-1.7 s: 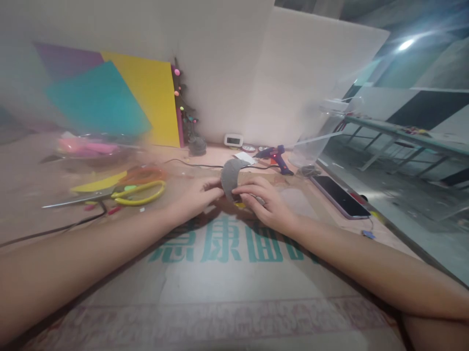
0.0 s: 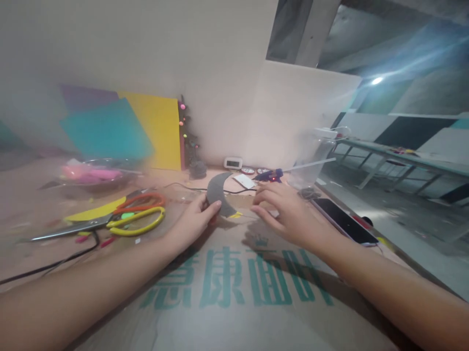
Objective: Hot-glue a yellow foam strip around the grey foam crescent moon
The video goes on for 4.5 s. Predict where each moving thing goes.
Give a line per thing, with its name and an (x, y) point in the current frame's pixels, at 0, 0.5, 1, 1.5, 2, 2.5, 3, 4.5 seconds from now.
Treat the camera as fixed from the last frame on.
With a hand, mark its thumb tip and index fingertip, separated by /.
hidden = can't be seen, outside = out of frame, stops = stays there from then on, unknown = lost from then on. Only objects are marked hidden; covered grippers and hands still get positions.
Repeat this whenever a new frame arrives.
grey foam crescent moon with yellow strip: (215, 192) (217, 193) (217, 193) (216, 193) (209, 187) (206, 187) (203, 185) (201, 185)
blue hot glue gun: (273, 176) (273, 176) (279, 173) (288, 171) (268, 193) (261, 204) (261, 207) (255, 209)
left hand: (223, 202)/(218, 207) (226, 203)/(220, 207) (226, 204)/(220, 208) (224, 204)/(218, 208) (217, 199)/(216, 199) (217, 199)/(214, 200) (216, 197)/(212, 201) (214, 194)/(210, 199)
right hand: (253, 207)/(255, 209) (281, 187)/(281, 179) (283, 186)/(283, 175) (283, 180)/(286, 177) (258, 196)/(256, 199) (251, 208)/(250, 212) (250, 209)/(250, 211) (249, 213)/(254, 216)

